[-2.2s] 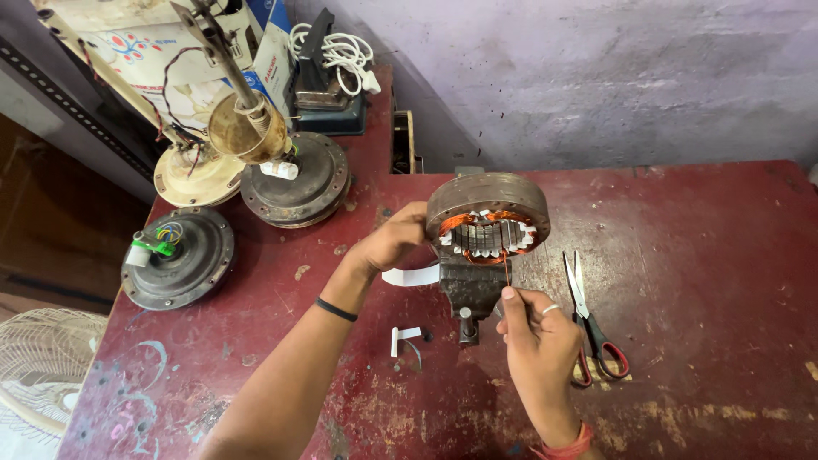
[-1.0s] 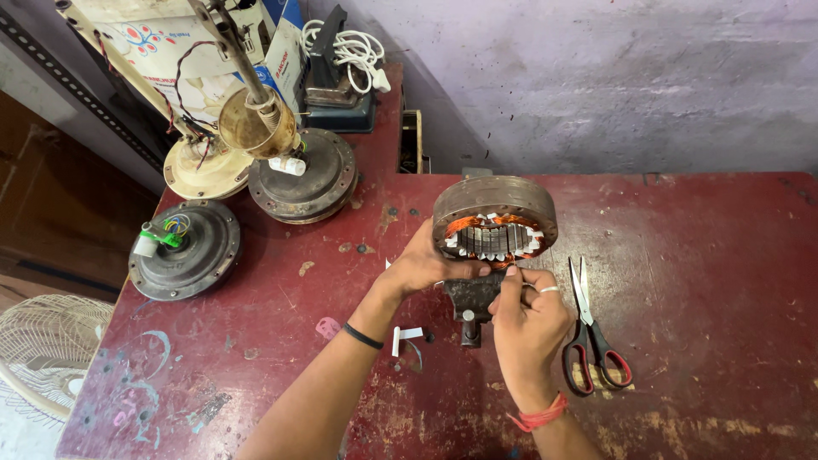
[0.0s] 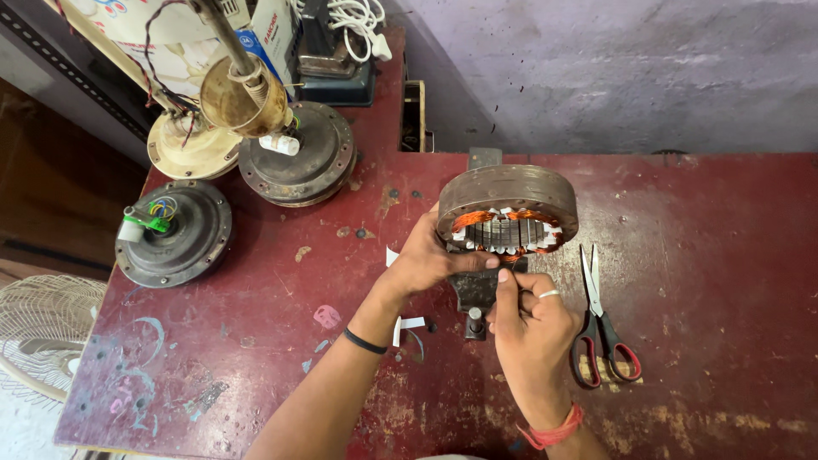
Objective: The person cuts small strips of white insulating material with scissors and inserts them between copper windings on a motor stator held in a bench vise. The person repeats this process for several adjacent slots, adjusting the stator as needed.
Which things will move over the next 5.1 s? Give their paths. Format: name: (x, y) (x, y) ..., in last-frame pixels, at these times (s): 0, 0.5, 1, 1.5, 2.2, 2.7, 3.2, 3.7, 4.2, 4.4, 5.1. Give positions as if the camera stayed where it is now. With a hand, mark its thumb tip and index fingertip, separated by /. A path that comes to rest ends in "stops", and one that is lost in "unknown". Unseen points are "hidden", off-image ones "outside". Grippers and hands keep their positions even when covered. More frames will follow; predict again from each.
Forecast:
small folded white insulation strip: (397, 332) (397, 332) (397, 332) (397, 332) (397, 332) (397, 332) (397, 332) (397, 332) (396, 322) (411, 320) (485, 312)
left hand: (494, 265)/(492, 207) (493, 266)/(490, 205) (489, 266)/(488, 203) (492, 268)/(492, 208) (489, 264)/(493, 218) (482, 268)/(483, 205) (480, 272)/(482, 204) (418, 265)/(407, 220) (391, 349)/(397, 324) (381, 339)/(386, 323) (464, 337)/(443, 308)
right hand: (501, 278)/(503, 287) (530, 269)/(592, 189) (519, 265)/(523, 207) (511, 264)/(519, 209) (522, 266)/(519, 223) (518, 268)/(514, 222) (505, 270)/(514, 205) (557, 282)/(570, 227) (537, 360)/(539, 333) (504, 368)/(507, 346) (493, 347)/(491, 328)

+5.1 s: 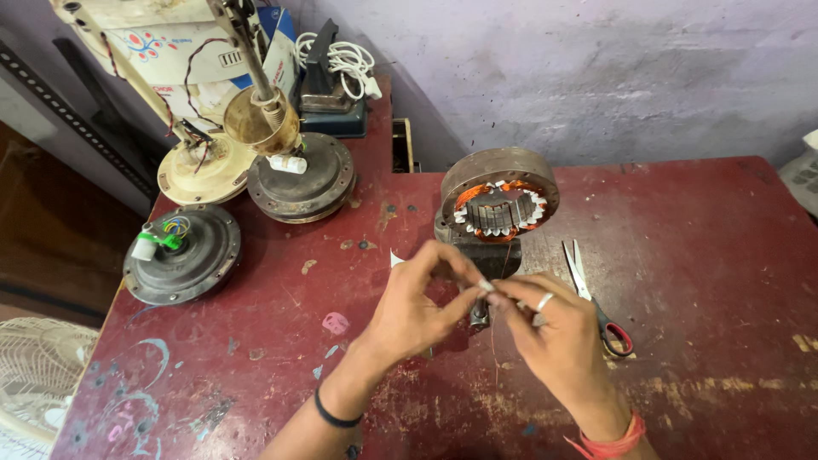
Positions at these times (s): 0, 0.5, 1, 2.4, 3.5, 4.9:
small folded white insulation strip: (486, 286) (516, 241) (513, 240) (511, 237) (511, 238) hidden
left hand: (474, 289)/(454, 265) (499, 245)/(475, 180) (496, 246)/(486, 193) stops
right hand: (499, 302)/(495, 286) (516, 251)/(524, 233) (511, 246)/(519, 232) (505, 240)/(514, 236) (505, 244)/(513, 239) (514, 240)/(508, 197)

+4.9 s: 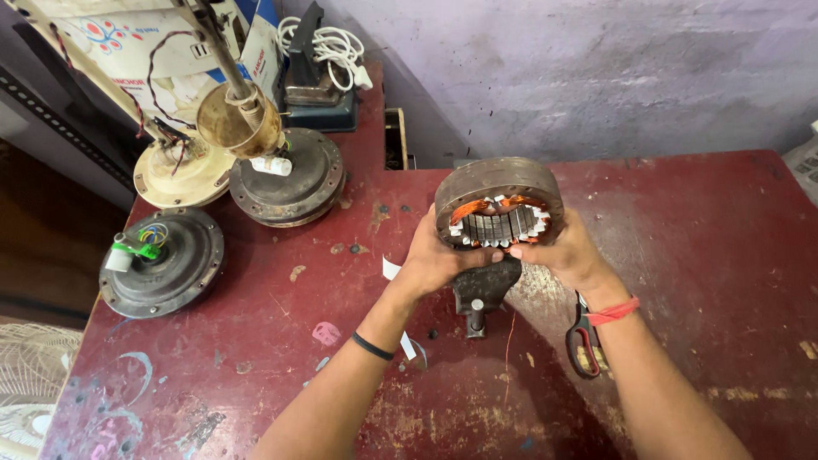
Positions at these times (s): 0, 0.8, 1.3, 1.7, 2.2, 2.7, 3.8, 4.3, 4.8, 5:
small folded white insulation strip: hidden hidden hidden (544, 271) (518, 247) stops
right hand: (515, 253)/(508, 205) (511, 252)/(507, 213) (555, 236)/(539, 198) (535, 289)/(574, 243) (518, 256)/(526, 239) (514, 255)/(522, 247) stops

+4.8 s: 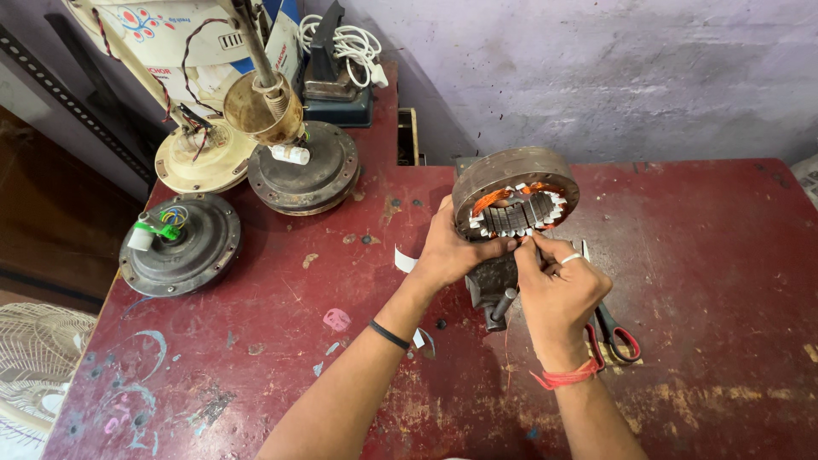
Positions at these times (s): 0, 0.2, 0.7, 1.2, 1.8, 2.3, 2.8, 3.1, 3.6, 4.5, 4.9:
small folded white insulation strip: (529, 231) (530, 231) (529, 231) (549, 234) (540, 233) (531, 230) (527, 233) (530, 229) (532, 230) (530, 233) (528, 224)
left hand: (512, 247)/(495, 198) (513, 247)/(494, 197) (514, 246)/(494, 195) (514, 254)/(478, 185) (525, 236)/(462, 175) (528, 232)/(460, 173) (527, 236)/(465, 174) (528, 236)/(466, 175) (528, 235)/(465, 176) stops
right hand: (529, 239)/(535, 233) (529, 239)/(536, 232) (529, 239)/(535, 232) (550, 240)/(556, 232) (543, 239)/(549, 228) (532, 237)/(539, 226) (533, 240)/(536, 230) (535, 235)/(541, 229) (533, 238)/(541, 228) (534, 246)/(537, 227) (532, 238)/(539, 234)

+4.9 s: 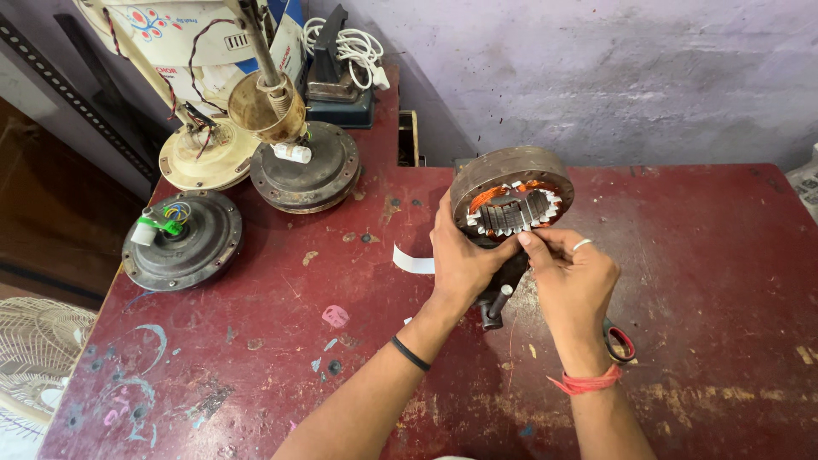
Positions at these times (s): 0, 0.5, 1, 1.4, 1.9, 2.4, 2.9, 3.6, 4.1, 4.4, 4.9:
left hand: (520, 236)/(466, 180) (522, 235)/(468, 180) (522, 237)/(467, 182) (523, 237)/(468, 180) (522, 237)/(470, 183) (516, 238)/(470, 179) (511, 237)/(476, 183) (513, 238)/(474, 181) (512, 239)/(473, 183) (516, 239)/(477, 185) (507, 241)/(493, 197)
right hand: (528, 237)/(535, 233) (529, 233)/(565, 212) (534, 236)/(578, 195) (527, 232)/(559, 185) (529, 230)/(563, 184) (525, 232)/(533, 182) (524, 228)/(538, 177) (530, 228)/(548, 179) (527, 232)/(542, 180) (544, 237)/(567, 195) (537, 251)/(549, 243)

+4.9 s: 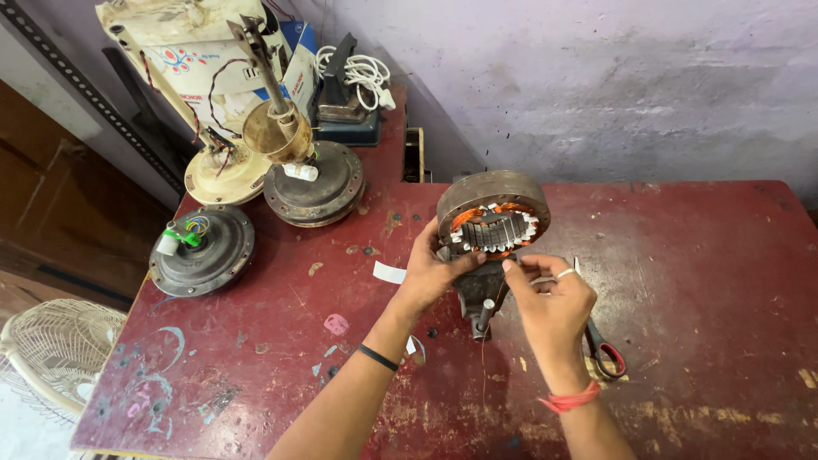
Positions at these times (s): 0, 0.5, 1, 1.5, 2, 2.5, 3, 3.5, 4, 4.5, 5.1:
scissors with red and black handles: (596, 340) (596, 340) (596, 340) (596, 340) (583, 319) (589, 299) (481, 316) (468, 296) stops
small folded white insulation strip: (504, 236) (506, 241) (511, 264) (483, 309) (423, 273) (415, 266) (427, 248) (438, 250) (433, 253) (433, 255) (430, 260)
left hand: (483, 258)/(472, 215) (485, 256)/(468, 214) (487, 260)/(474, 215) (501, 317)/(503, 321) (428, 268)/(436, 276) (415, 259)/(423, 255) (429, 244)/(437, 246) (442, 247)/(448, 248) (438, 250)/(442, 248) (441, 251)/(444, 250) (444, 254)/(446, 254)
right hand: (511, 268)/(523, 260) (508, 249)/(514, 245) (518, 282)/(520, 282) (511, 332)/(515, 323) (587, 360)/(601, 335) (605, 356)/(608, 306) (461, 369)/(484, 331) (446, 341)/(472, 297) (441, 338)/(462, 295) (442, 341)/(458, 309) (441, 345)/(454, 319)

